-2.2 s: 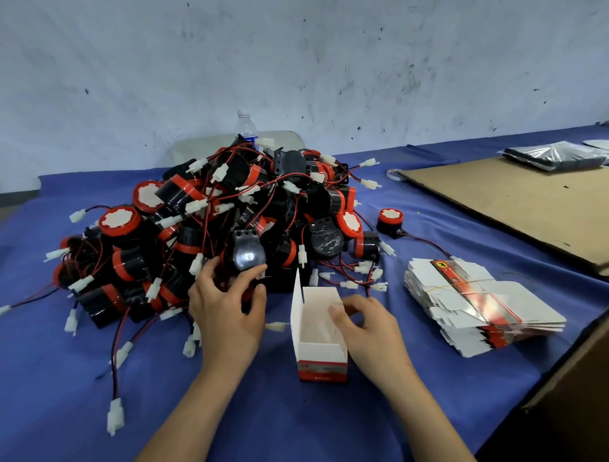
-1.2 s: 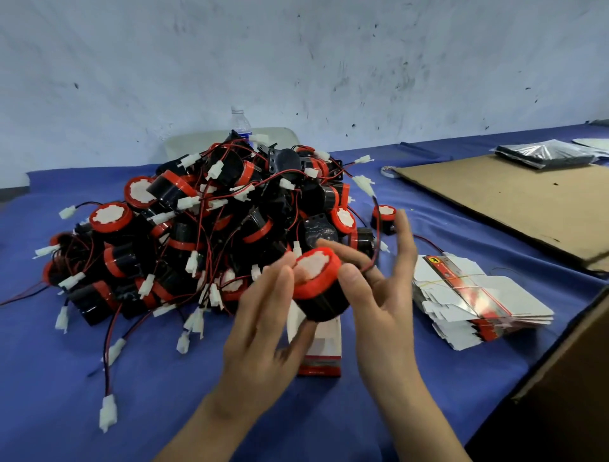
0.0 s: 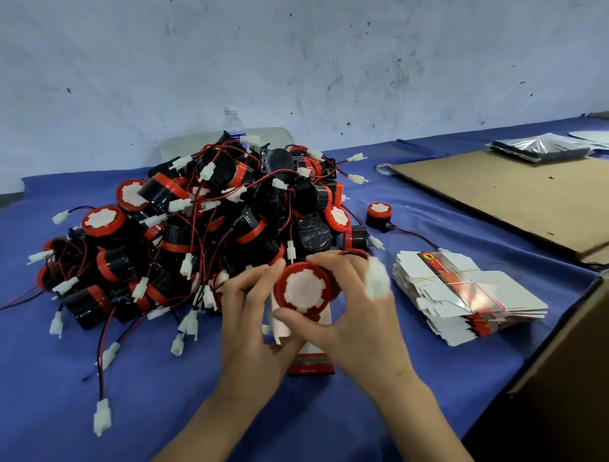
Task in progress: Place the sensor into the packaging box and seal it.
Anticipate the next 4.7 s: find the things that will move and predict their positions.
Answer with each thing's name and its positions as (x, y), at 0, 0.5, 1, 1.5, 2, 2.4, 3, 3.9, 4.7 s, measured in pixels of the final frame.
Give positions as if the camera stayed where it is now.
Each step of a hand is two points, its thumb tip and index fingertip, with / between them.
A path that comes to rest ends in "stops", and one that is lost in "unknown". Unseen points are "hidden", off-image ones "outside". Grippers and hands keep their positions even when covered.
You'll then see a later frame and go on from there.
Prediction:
black and red round sensor with wire: (305, 289) (353, 283) (328, 319) (320, 311) (314, 311) (304, 307) (306, 307) (310, 306) (317, 300)
small red and white packaging box: (309, 352) (314, 329) (319, 327) (319, 313) (316, 313) (315, 306) (311, 309) (312, 306) (314, 303)
left hand: (311, 314)/(277, 250) (334, 344)/(273, 252) (328, 345)/(297, 264) (310, 309)/(325, 293) (303, 306)/(313, 297) (321, 322)/(319, 309) (320, 321)/(311, 313) (319, 322)/(317, 307) (307, 318)/(309, 284)
right hand: (277, 308)/(306, 261) (360, 274)/(342, 260) (316, 327)/(319, 321) (345, 300)/(318, 285) (343, 298)/(323, 285) (357, 266)/(339, 243) (332, 284)/(322, 275) (333, 292)/(337, 291) (319, 298)/(326, 287)

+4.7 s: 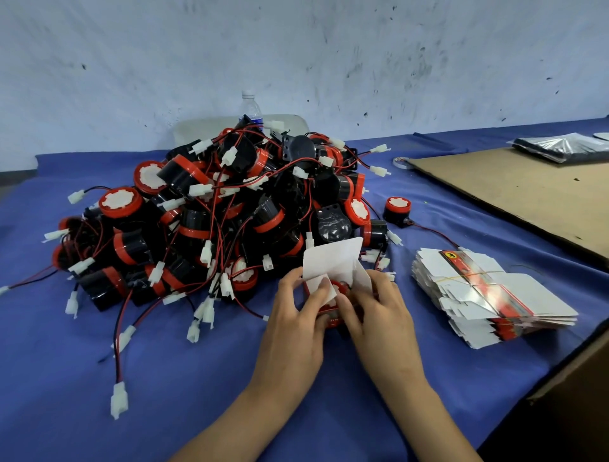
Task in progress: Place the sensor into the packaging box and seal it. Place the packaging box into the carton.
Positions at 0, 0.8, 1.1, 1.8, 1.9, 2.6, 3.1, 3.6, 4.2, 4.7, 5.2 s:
small red and white packaging box: (335, 297) (334, 294) (368, 321) (355, 325) (351, 326) (352, 325) (357, 326) (362, 321) (421, 280) hidden hidden
left hand: (326, 312)/(329, 277) (334, 324)/(349, 281) (373, 346)/(375, 322) (361, 330)/(341, 326) (350, 323)/(335, 315) (335, 306)/(338, 303) (324, 318)/(332, 317) (368, 346)/(349, 299) (357, 332)/(335, 262) (334, 320)/(354, 286) (346, 326)/(360, 288)
right hand: (339, 292)/(345, 281) (341, 310)/(345, 303) (412, 266)/(404, 256) (352, 313)/(335, 290) (348, 320)/(332, 297) (349, 320)/(335, 295) (346, 351)/(335, 294) (350, 350)/(369, 300) (427, 281)/(424, 256) unknown

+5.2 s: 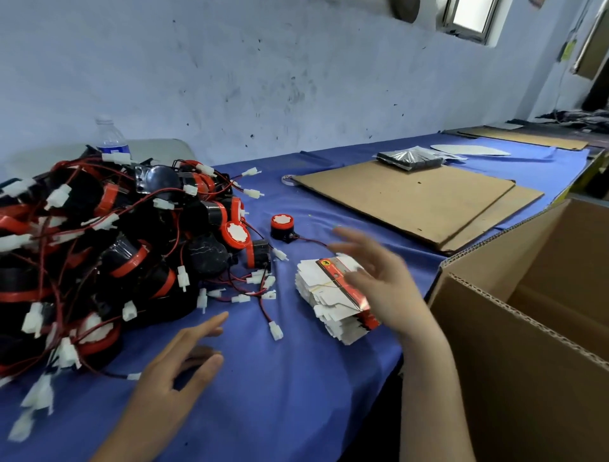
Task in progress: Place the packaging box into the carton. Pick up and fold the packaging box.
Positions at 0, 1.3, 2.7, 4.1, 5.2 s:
small red and white packaging box: (341, 284) (345, 271) (366, 255) (322, 254) (298, 296)
stack of flat packaging boxes: (336, 299) (327, 295) (305, 301) stops
left hand: (219, 362)/(229, 318) (221, 361)/(232, 321) (223, 362)/(237, 331) (300, 280)/(314, 283) (229, 269)/(246, 267)
right hand: (343, 268)/(332, 227) (366, 243)/(356, 235) (368, 268)/(360, 261) (340, 271)/(334, 261) (336, 267)/(326, 250)

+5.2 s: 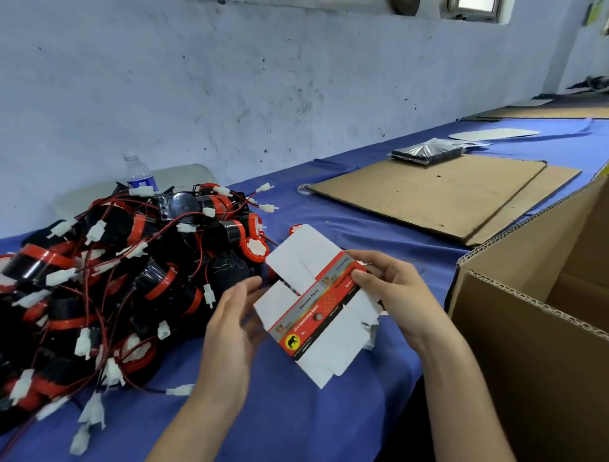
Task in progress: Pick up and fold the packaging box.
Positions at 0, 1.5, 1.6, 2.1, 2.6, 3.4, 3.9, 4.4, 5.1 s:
small red and white packaging box: (317, 305) (216, 361) (221, 360) (201, 370) (224, 350) (213, 360) (207, 373) (208, 377) (230, 346)
left hand: (248, 284)/(264, 281) (182, 349)/(198, 317) (195, 349)/(200, 311) (190, 347)/(211, 313) (189, 344)/(202, 309) (182, 352)/(207, 326) (193, 362)/(204, 319) (141, 339)/(211, 329) (218, 354)/(218, 333)
right hand: (352, 273)/(340, 257) (205, 332)/(219, 370) (207, 352)/(218, 361) (176, 421)/(184, 309) unknown

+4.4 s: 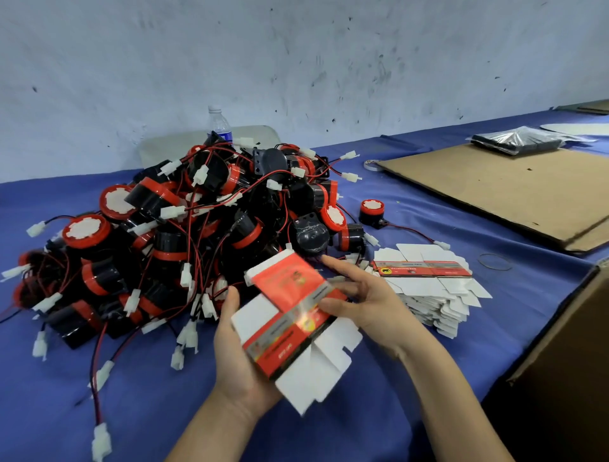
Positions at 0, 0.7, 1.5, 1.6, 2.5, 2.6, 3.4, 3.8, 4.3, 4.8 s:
small red and white packaging box: (294, 329) (314, 304) (301, 304) (303, 309) (294, 305) (299, 310) (297, 323) (297, 325) (314, 327) (312, 340)
left hand: (241, 280)/(303, 284) (303, 310)/(303, 290) (276, 284)/(319, 283) (291, 296)/(315, 294) (271, 280)/(279, 246) (280, 281)/(278, 250) (274, 298)/(275, 265) (270, 296)/(272, 256) (305, 299)/(298, 256) (287, 293)/(290, 295)
right hand: (320, 306)/(320, 260) (337, 291)/(337, 253) (321, 356)/(289, 265) (311, 364)/(284, 264) (314, 269)/(316, 256) (324, 262)/(323, 248) (310, 279)/(308, 265) (300, 286)/(299, 288) (333, 277)/(306, 276) (319, 280)/(311, 293)

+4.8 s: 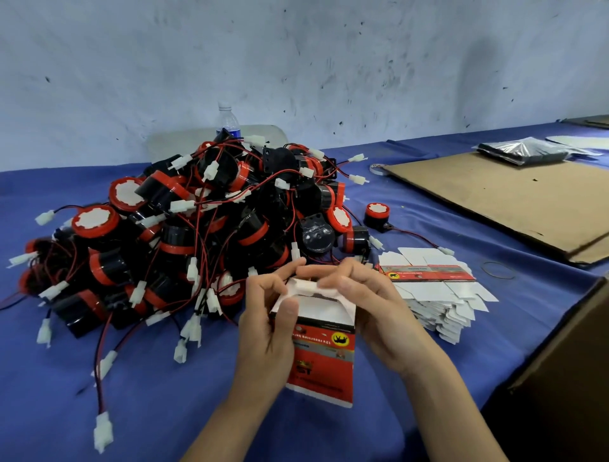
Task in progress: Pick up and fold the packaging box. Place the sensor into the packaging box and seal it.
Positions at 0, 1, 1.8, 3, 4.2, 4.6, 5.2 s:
small red and white packaging box: (318, 338) (334, 312) (332, 273) (337, 315) (345, 305) (345, 305) hidden
black and red round sensor with wire: (228, 291) (228, 291) (228, 291) (238, 295) (275, 287) hidden hidden
left hand: (296, 290)/(297, 293) (361, 342)/(307, 250) (338, 315)/(277, 242) (254, 301)/(215, 259) (220, 257)/(239, 253) unknown
right hand: (326, 279)/(319, 291) (340, 297)/(314, 246) (333, 311)/(325, 244) (326, 322)/(302, 312) (243, 324)/(267, 263) unknown

